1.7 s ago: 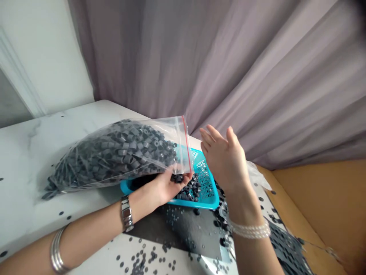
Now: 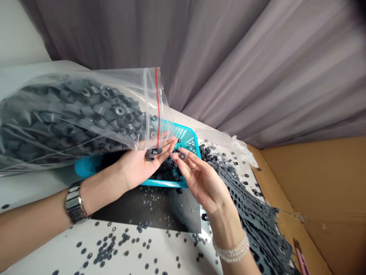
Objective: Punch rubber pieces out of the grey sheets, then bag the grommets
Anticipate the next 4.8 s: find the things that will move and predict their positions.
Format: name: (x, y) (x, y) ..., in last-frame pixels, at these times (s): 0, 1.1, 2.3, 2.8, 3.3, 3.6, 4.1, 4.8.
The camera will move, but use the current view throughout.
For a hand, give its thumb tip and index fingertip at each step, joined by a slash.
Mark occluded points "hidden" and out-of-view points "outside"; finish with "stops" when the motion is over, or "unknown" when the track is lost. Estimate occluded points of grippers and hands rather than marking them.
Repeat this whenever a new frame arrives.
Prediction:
handful of grey rubber grommets: (153, 154) (156, 153) (160, 158) stops
grey rubber grommet: (183, 156) (191, 168) hidden hidden hidden hidden hidden hidden
left hand: (162, 141)/(166, 132) (163, 140)/(170, 136) (166, 142)/(168, 138) (166, 141)/(176, 138) (169, 145)/(171, 141) (170, 147)/(171, 143) (170, 146)/(181, 144) (167, 141)/(179, 141)
right hand: (187, 153)/(184, 150) (198, 153)/(189, 147) (189, 142)/(190, 150) (196, 141)/(191, 149) (178, 151)/(173, 149) (175, 155)/(173, 145) (194, 145)/(195, 152) (167, 161)/(166, 156)

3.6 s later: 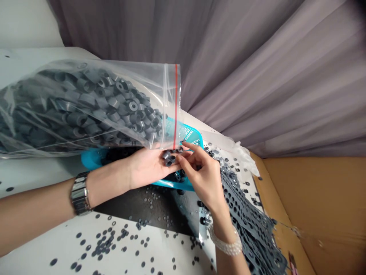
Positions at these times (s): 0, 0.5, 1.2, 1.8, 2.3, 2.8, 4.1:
left hand: (176, 146)/(179, 143) (176, 146)/(187, 145) (174, 140)/(186, 141) (174, 141)/(185, 138) (172, 139)/(183, 140) unknown
right hand: (181, 155)/(180, 145) (202, 148)/(202, 155) (173, 161)/(172, 155) (191, 149)/(195, 159) (204, 147)/(197, 152) (193, 151)/(186, 144) (175, 151)/(174, 150)

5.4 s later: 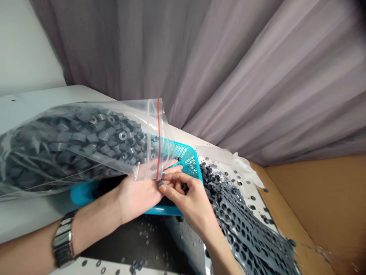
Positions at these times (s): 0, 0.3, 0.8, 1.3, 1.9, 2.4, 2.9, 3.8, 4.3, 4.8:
right hand: (161, 184)/(161, 181) (159, 193)/(159, 181) (186, 170)/(187, 178) (169, 175)/(166, 170) (164, 186)/(163, 178) (192, 168)/(194, 176) (188, 166)/(187, 183) (175, 182)/(171, 170) (182, 173)/(181, 178) (166, 176)/(169, 179)

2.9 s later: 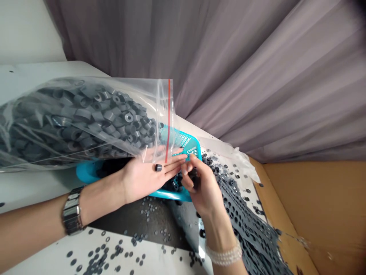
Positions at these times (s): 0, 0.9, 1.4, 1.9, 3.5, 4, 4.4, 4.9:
handful of grey rubber grommets: (158, 167) (167, 164) hidden hidden hidden hidden hidden hidden
handful of grey rubber grommets: hidden hidden hidden hidden hidden hidden (178, 163) (169, 164)
right hand: (193, 155)/(190, 171) (177, 169)/(175, 157) (186, 160)/(184, 165) (170, 162)/(173, 166) (220, 64)/(187, 76) (168, 167)/(171, 151) (176, 167)/(170, 163) (166, 164)/(162, 153)

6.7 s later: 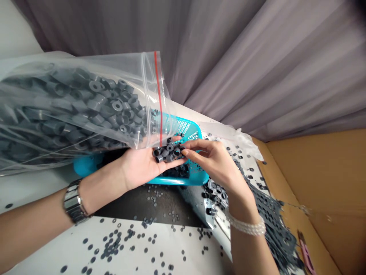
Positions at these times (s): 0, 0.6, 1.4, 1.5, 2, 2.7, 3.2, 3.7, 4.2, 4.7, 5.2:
grey rubber grommet: hidden hidden (188, 137) (200, 131) (198, 136) (198, 138) hidden hidden hidden hidden hidden
left hand: (165, 136)/(170, 135) (163, 136)/(167, 131) (157, 132)/(165, 126) (157, 133)/(165, 126) (156, 134)/(163, 126) (155, 133)/(161, 126) (157, 133)/(165, 125) (156, 134)/(166, 126) (155, 134)/(163, 125) (156, 134)/(166, 126) (156, 135)/(166, 127)
right hand: (184, 149)/(180, 151) (188, 150)/(181, 146) (195, 137)/(189, 134) (201, 133)/(193, 132) (202, 137)/(192, 130) (204, 135)/(195, 130) (180, 139)/(183, 137) (196, 135)/(192, 137) (182, 140)/(182, 140) (189, 137)/(193, 143) (201, 141)/(202, 142)

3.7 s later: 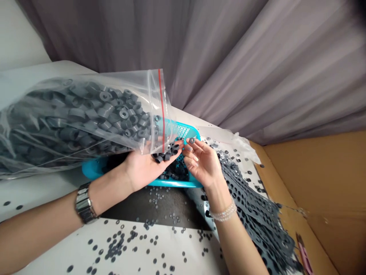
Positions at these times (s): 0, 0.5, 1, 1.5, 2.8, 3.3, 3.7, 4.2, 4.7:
right hand: (195, 140)/(191, 141) (183, 144)/(182, 144) (188, 142)/(193, 148) (200, 145)/(201, 146) (198, 138)/(191, 145) (178, 145)/(177, 145) (187, 143)/(188, 149) (199, 143)/(194, 146) (181, 146)/(179, 144)

